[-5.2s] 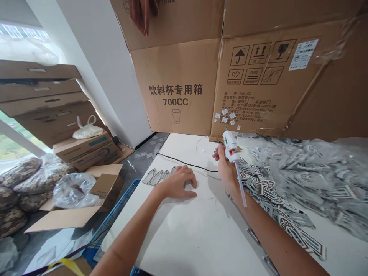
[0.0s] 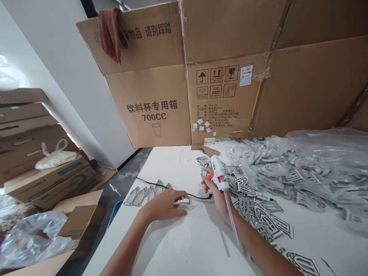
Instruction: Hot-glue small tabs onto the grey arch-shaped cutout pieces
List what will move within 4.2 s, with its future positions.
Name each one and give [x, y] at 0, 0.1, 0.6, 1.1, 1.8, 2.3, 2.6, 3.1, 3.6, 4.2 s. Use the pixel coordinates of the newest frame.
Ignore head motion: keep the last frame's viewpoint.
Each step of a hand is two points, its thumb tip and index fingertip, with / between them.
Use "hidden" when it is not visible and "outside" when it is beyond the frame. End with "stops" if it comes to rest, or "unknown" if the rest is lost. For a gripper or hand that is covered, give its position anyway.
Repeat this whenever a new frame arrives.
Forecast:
white hot glue gun: [218, 172] [218, 173] [220, 172] [222, 159] [224, 164] [223, 164] [223, 164] [222, 166] [223, 166] [220, 166]
grey arch-shaped cutout: [183, 201] [181, 199] [182, 197] [165, 183] [153, 189] [171, 251] [169, 223] [154, 204] [162, 194] [177, 203]
left hand: [185, 213]/[187, 208] [186, 212]/[184, 212] [189, 207]/[184, 208] [168, 181]/[168, 184] [157, 190]/[161, 191] [167, 250]/[178, 222] [170, 221]/[179, 207] [156, 204]/[162, 190] [160, 198]/[168, 189] [186, 209]/[182, 202]
right hand: [205, 177]/[202, 170] [204, 177]/[202, 170] [208, 175]/[206, 168] [209, 158]/[209, 151] [210, 164]/[208, 161] [210, 165]/[208, 162] [210, 165]/[209, 161] [209, 168]/[209, 162] stops

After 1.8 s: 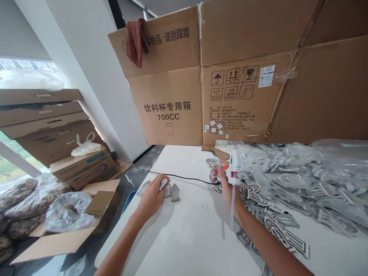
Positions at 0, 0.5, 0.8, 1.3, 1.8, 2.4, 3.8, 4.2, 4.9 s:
white hot glue gun: [233, 167] [233, 168] [233, 168] [232, 170] [233, 169] [230, 169] [214, 177] stops
grey arch-shaped cutout: [163, 183] [176, 241] [176, 216] [163, 197] [171, 189] [184, 199] [186, 181] [195, 187] [198, 188]
left hand: [167, 185]/[170, 187] [172, 240]/[184, 217] [177, 214]/[185, 203] [165, 197]/[171, 186] [169, 193]/[177, 185] [192, 207]/[189, 199] [192, 183]/[196, 184] [195, 189]/[200, 187] [206, 194]/[200, 188]
right hand: [219, 166]/[218, 163] [219, 167]/[218, 164] [219, 167]/[218, 163] [218, 170]/[218, 164] [218, 170]/[218, 165] [218, 170]/[217, 166] [204, 181]/[203, 176] [203, 182]/[203, 182] [206, 182]/[205, 180]

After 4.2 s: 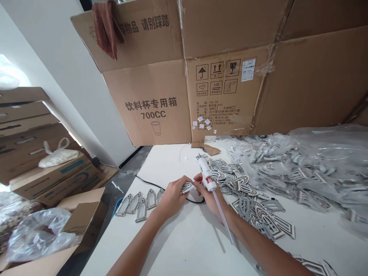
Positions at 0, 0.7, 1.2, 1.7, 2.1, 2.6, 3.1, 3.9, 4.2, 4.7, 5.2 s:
grey arch-shaped cutout: [186, 187] [189, 187] [192, 187] [191, 186] [191, 185] [190, 182] [183, 180] [190, 177] [191, 180] [186, 177] [177, 172]
left hand: [186, 190]/[192, 186] [198, 193]/[192, 187] [198, 195]/[192, 187] [198, 193]/[190, 187] [198, 193]/[190, 189] [195, 183]/[190, 189] [184, 174]/[188, 175] [193, 180]/[191, 172] [192, 182]/[195, 172] [190, 175]/[188, 173] [182, 169]/[178, 168]

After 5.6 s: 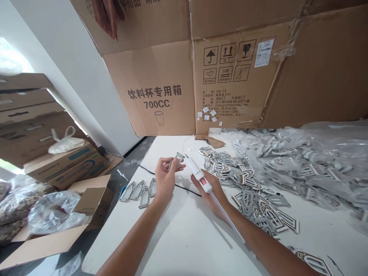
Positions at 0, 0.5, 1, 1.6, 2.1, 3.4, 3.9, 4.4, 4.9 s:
left hand: [179, 158]/[174, 161] [177, 159]/[175, 156] [180, 159]/[178, 154] [181, 160]/[179, 155] [181, 160]/[178, 154] [177, 159]/[176, 154] [176, 160]/[172, 158] [180, 161]/[176, 156] [181, 162]/[179, 158]
right hand: [193, 176]/[198, 184] [192, 179]/[198, 186] [192, 179]/[196, 185] [195, 180]/[199, 186] [195, 182]/[196, 186] stops

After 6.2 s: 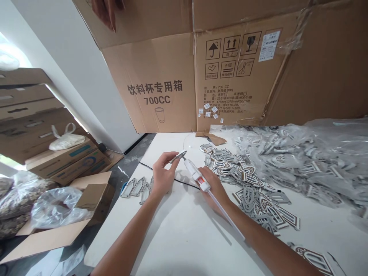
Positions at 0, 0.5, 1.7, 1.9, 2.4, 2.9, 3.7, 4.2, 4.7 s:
grey arch-shaped cutout: [178, 156] [170, 172] [168, 188] [164, 191] [156, 190] [157, 189] [159, 182] stops
left hand: [180, 158]/[179, 155] [171, 172]/[171, 164] [175, 194]/[176, 175] [169, 197]/[174, 178] [159, 195]/[167, 180] [158, 192]/[163, 178] [185, 208]/[187, 201] [178, 188]/[180, 187] [190, 180]/[186, 182]

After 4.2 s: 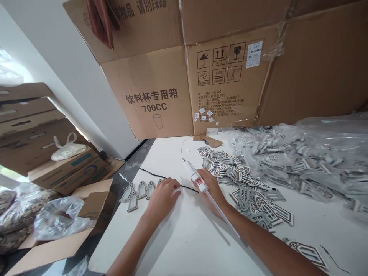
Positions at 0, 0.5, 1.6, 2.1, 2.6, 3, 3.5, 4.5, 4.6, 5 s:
white hot glue gun: [197, 177] [198, 175] [213, 169] [204, 172] [198, 176] [197, 178] [210, 168] [197, 176] stops
grey arch-shaped cutout: hidden hidden [192, 167] [191, 170] [189, 179] [186, 178] [190, 171] [179, 161] stops
left hand: [177, 192]/[179, 191] [188, 184]/[185, 185] [196, 170]/[193, 167] [192, 174]/[192, 168] [190, 173]/[196, 175] [195, 180]/[196, 176] [192, 173]/[190, 170] [182, 164]/[178, 161] stops
right hand: [198, 182]/[196, 183] [197, 177]/[197, 180] [202, 170]/[203, 166] [196, 173]/[196, 172] [199, 179]/[196, 181] [196, 180]/[193, 182] [201, 169]/[200, 168] [190, 178]/[196, 186] stops

